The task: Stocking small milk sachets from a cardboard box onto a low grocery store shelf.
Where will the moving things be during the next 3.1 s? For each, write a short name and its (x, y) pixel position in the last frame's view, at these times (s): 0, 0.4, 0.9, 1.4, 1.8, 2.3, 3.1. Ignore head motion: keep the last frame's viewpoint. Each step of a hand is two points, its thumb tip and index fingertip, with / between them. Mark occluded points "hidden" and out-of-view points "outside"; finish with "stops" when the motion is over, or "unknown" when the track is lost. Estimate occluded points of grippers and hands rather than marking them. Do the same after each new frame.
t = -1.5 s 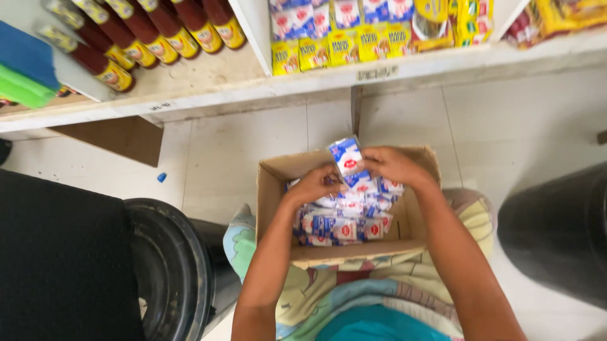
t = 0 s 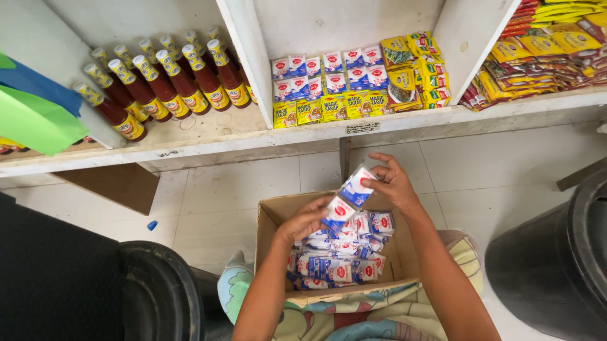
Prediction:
strip of blue and white sachets: (348, 200) (345, 212) (343, 209) (347, 206) (338, 196) (339, 198) (353, 183)
left hand: (327, 208)/(338, 197) (348, 218)/(351, 207) (342, 204)/(343, 195) (349, 215)/(350, 204) (341, 205)/(340, 196) (338, 202)/(339, 198) (315, 189)/(318, 182)
right hand: (364, 183)/(369, 156) (355, 188)/(352, 172) (354, 194)/(353, 194) (356, 185)/(354, 184) (354, 195)/(350, 194) (352, 196)/(352, 197) (367, 184)/(366, 181)

